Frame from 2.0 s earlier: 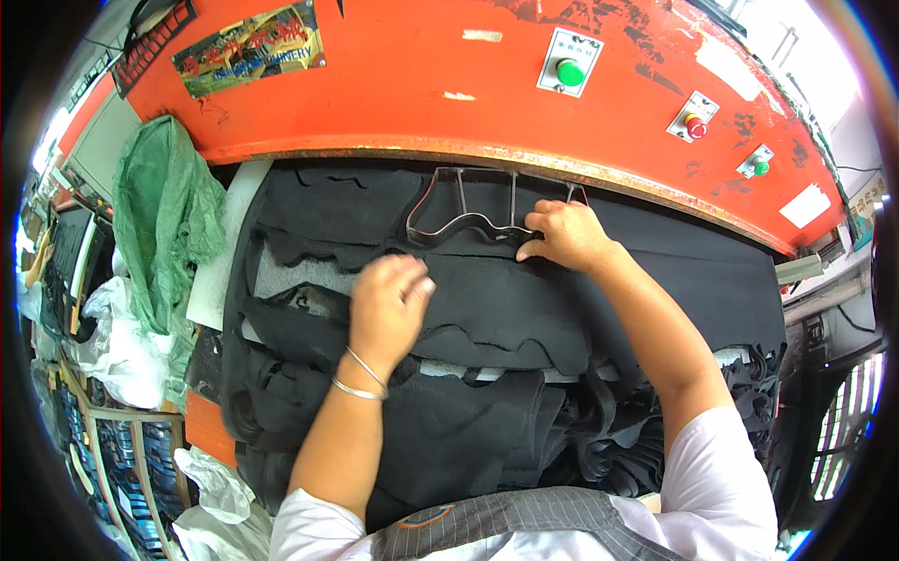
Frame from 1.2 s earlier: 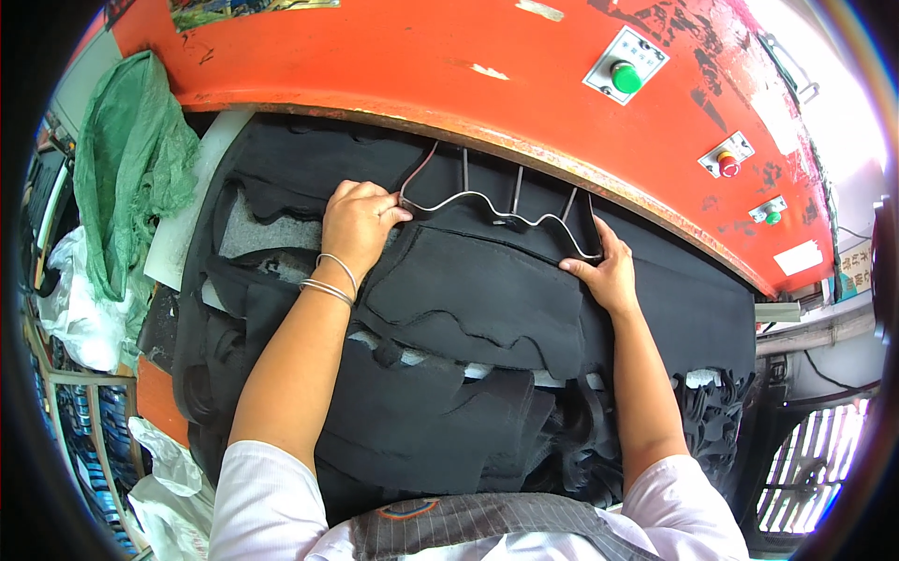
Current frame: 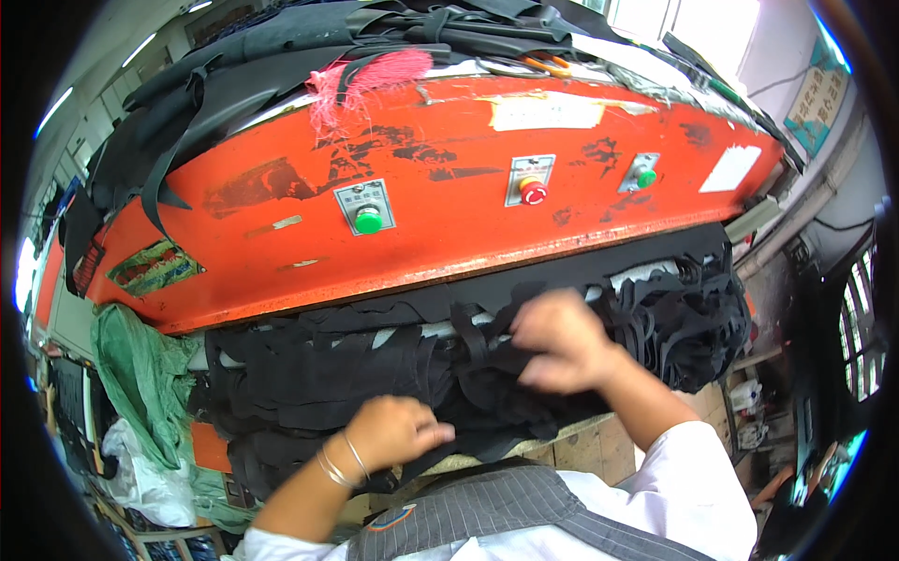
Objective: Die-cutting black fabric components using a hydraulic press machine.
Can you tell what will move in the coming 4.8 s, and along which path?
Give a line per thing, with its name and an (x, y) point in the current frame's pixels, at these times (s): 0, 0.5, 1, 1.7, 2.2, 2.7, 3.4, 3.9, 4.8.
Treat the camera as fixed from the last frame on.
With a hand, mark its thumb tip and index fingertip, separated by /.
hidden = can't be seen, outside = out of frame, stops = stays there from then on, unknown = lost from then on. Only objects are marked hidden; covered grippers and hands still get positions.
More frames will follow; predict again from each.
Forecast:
wavy steel cutting die: hidden hidden (376, 320) (397, 318) (357, 300) (348, 280) (644, 264) (618, 253) (639, 250)
large layered black fabric sheet: (457, 344) (465, 342) (552, 320) (552, 320) (552, 320) (552, 320) (552, 320) (571, 321) (490, 344)
pale sliding cutting board: (442, 330) (462, 318) (486, 357) stops
left hand: (451, 437)/(428, 431) (441, 462)/(424, 449) (372, 441)/(369, 428) (341, 354)/(334, 355) (319, 343)/(313, 341) (312, 319)/(315, 324) (514, 397)/(511, 350) (527, 394)/(518, 348) (456, 322)/(441, 291)
right hand: (528, 373)/(526, 338) (458, 459)/(456, 439) (460, 432)/(459, 418) (457, 348)/(462, 338) (365, 339)/(374, 297) (374, 340)/(381, 307) (646, 246)/(645, 249) (709, 289)/(708, 300) (657, 290)/(664, 276)

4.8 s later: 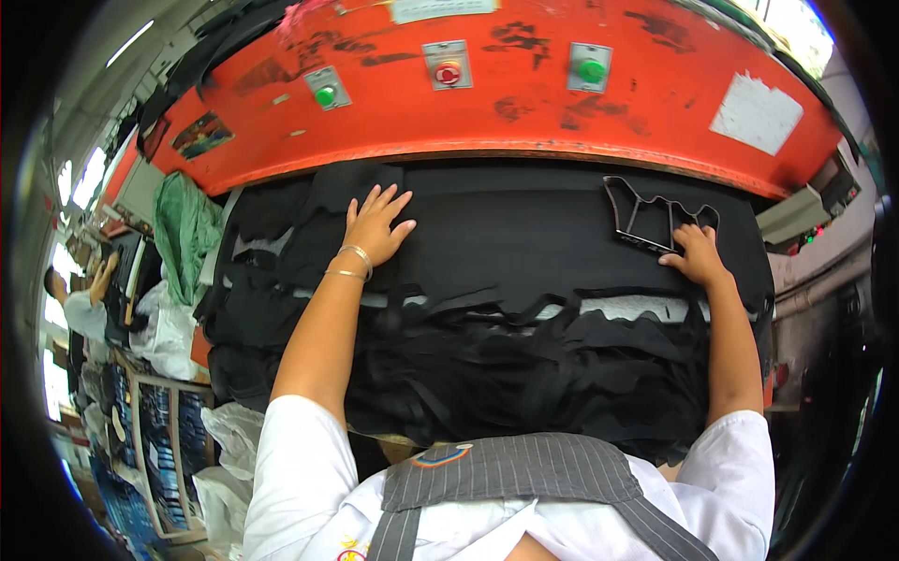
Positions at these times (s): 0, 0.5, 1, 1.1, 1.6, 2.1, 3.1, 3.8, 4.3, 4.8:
wavy steel cutting die: (657, 219) (515, 225) (491, 226) (492, 226) (497, 237) (484, 231) hidden hidden (477, 180) (479, 242)
large layered black fabric sheet: (485, 288) (485, 288) (485, 288) (485, 288) (485, 288) (485, 288) (485, 288) (484, 254) (477, 255) (472, 307)
pale sliding cutting board: (485, 309) (485, 309) (485, 309) (485, 309) (485, 309) (485, 309) (485, 309) (485, 233) (472, 218) (435, 307)
left hand: (410, 225)/(406, 196) (427, 291)/(425, 268) (409, 268)/(405, 257) (412, 266)/(407, 252) (358, 195)/(341, 182) (413, 265)/(407, 254) (289, 100)/(250, 102) (442, 309)/(431, 277) (440, 339)/(428, 313) (425, 266)/(421, 261)
right hand: (664, 260)/(677, 246) (509, 271)/(533, 260) (541, 272)/(549, 232) (545, 273)/(552, 249) (549, 275)/(558, 259) (544, 264)/(551, 249) (568, 33)/(591, 15) (512, 242)/(528, 223) (532, 289)/(554, 279) (500, 283)/(502, 256)

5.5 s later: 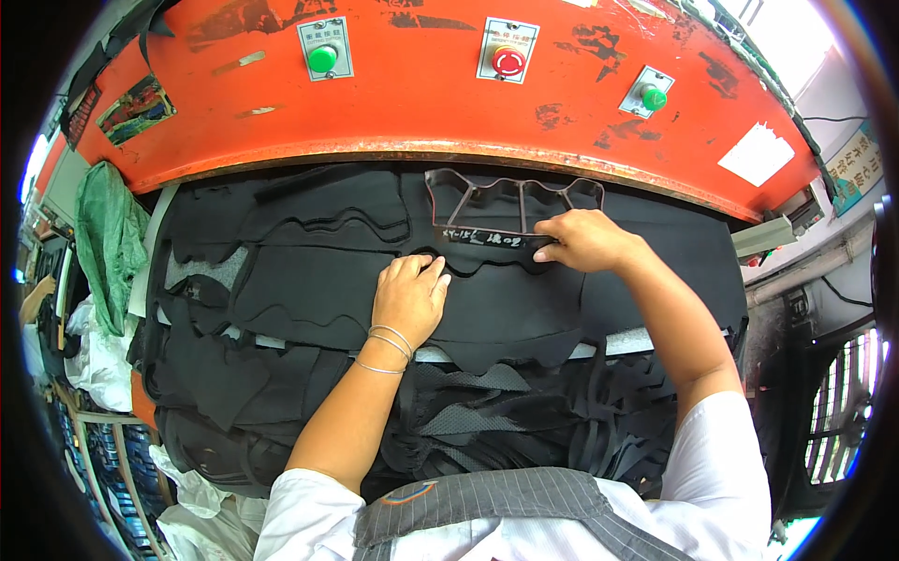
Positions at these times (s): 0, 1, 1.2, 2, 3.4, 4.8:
wavy steel cutting die: (515, 210) (484, 195) (490, 184) hidden (489, 205) (669, 260)
large layered black fabric sheet: (457, 337) (457, 337) (457, 337) (459, 285) (567, 330) (567, 330)
pale sliding cutting board: (435, 353) (435, 353) (435, 353) (427, 248) (537, 328) (537, 328)
left hand: (447, 280)/(442, 261) (412, 217)/(402, 207) (342, 121)/(338, 126) (473, 423)/(463, 390) (450, 215)/(444, 212) (564, 322)/(556, 299)
right hand: (539, 258)/(547, 241) (552, 224)/(558, 199) (604, 145)/(617, 130) (532, 411)/(540, 374) (513, 255)/(513, 244) (697, 290)/(701, 284)

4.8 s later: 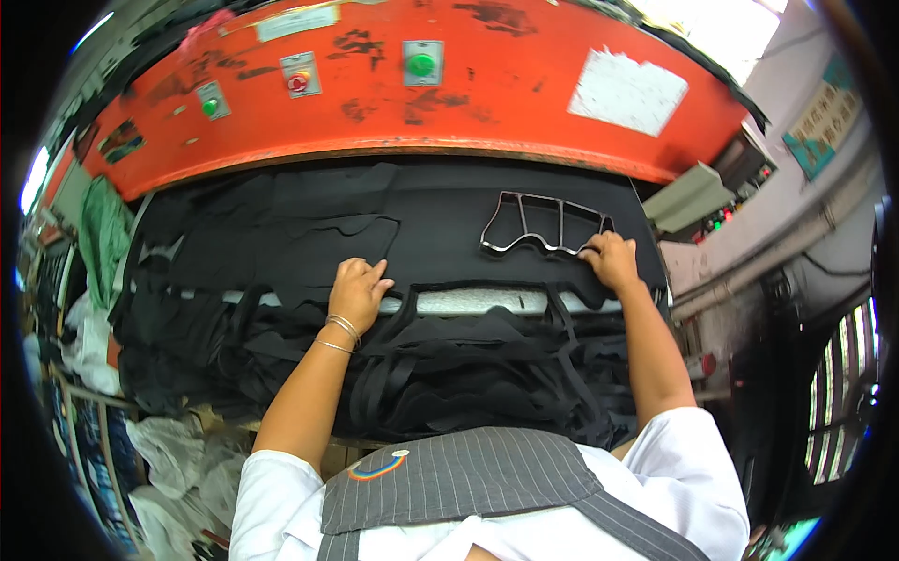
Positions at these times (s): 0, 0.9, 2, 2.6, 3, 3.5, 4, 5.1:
wavy steel cutting die: (548, 227) (469, 218) hidden hidden (468, 198) (478, 228) (473, 200) (465, 193)
large layered black fabric sheet: (400, 288) (400, 288) (367, 234) (392, 257) (387, 318) stops
pale sliding cutting board: (421, 302) (421, 302) (378, 202) (403, 202) (401, 326) stops
left hand: (391, 283)/(384, 262) (396, 256)/(386, 245) (322, 235)/(315, 229) (393, 306)/(354, 285) (347, 269)/(340, 265) (433, 243)/(427, 223) (414, 256)/(412, 246) (393, 217)/(387, 209)
right hand: (580, 256)/(588, 250) (537, 266)/(547, 224) (499, 165)/(516, 143) (522, 262)/(532, 241) (534, 261)/(548, 225) (498, 287)/(511, 266) (484, 221)/(502, 213) (521, 223)/(537, 184)

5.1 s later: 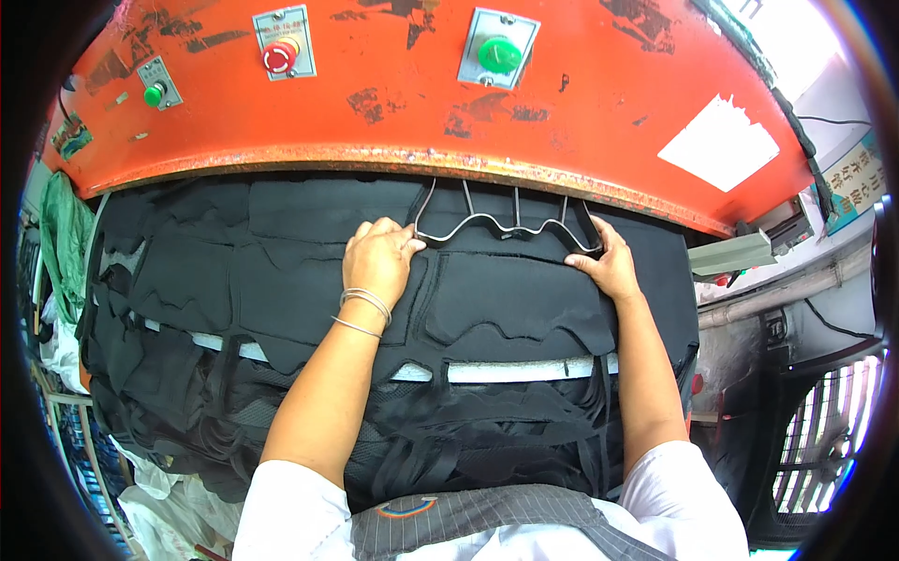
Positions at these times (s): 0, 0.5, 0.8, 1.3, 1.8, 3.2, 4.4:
wavy steel cutting die: (506, 215) hidden hidden hidden hidden (514, 230) (553, 182)
large layered black fabric sheet: (400, 344) (400, 344) (400, 344) (462, 289) (446, 297) (323, 353) (323, 353)
pale sliding cutting board: (410, 372) (410, 372) (410, 372) (471, 270) (453, 282) (340, 352) (340, 352)
left hand: (420, 245)/(411, 232) (138, 105)/(116, 125) (122, 82)/(94, 103) (494, 413)/(475, 393) (485, 420)/(448, 419) (458, 264)/(443, 256) (488, 249)/(468, 201)
right hand: (567, 262)/(590, 217) (544, 146)/(574, 106) (481, 91)/(511, 72) (562, 388)/(572, 375) (556, 412)/(564, 401) (577, 271)/(583, 266) (551, 256)/(547, 232)

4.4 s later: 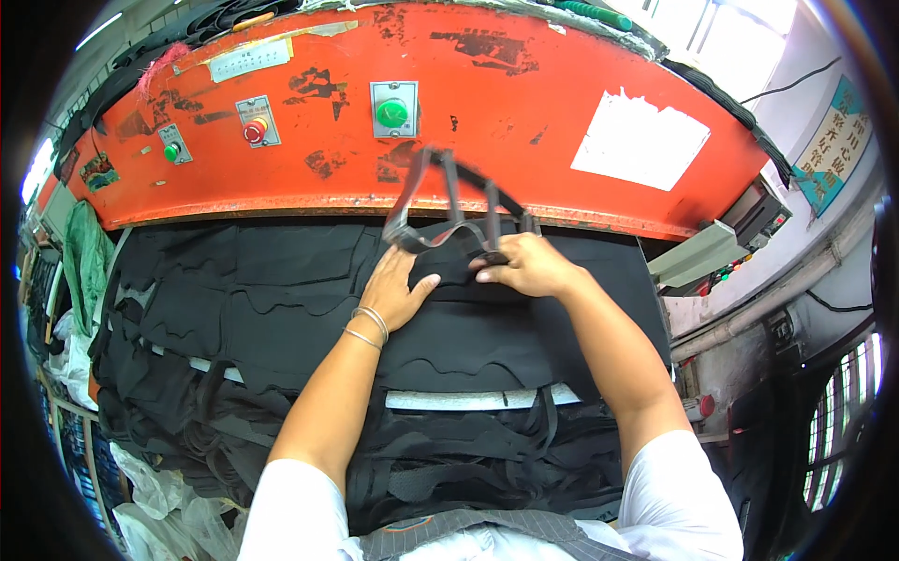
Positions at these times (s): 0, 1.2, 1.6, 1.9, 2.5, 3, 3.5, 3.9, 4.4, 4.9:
wavy steel cutting die: (457, 210) (612, 318) (607, 324) stops
stack of wavy black fabric cutouts: (464, 334) (496, 312) (244, 187) (165, 284) (208, 295) (255, 317) (202, 307) (189, 284) (256, 256) (192, 313)
stack of wavy black fabric cutouts: (471, 259) (471, 259) (471, 259) (471, 259) (467, 266) (465, 262) (461, 265) (465, 289) (301, 260) (190, 373)
left hand: (435, 282)/(416, 241) (466, 332)/(464, 301) (202, 218)/(192, 179) (130, 309)/(133, 276) (151, 336)/(158, 297) (194, 347)/(201, 312) (161, 333)/(161, 295) (154, 294)/(159, 273) (209, 266)/(219, 258) (164, 315)/(168, 297)
right hand: (483, 280)/(481, 260) (545, 302)/(554, 260) (553, 300)/(565, 261) (417, 256)/(427, 234) (432, 234)/(452, 233) (455, 228)/(457, 230) (452, 234)/(459, 230) (470, 299)/(471, 261) (269, 211)/(301, 195) (198, 404)/(183, 365)

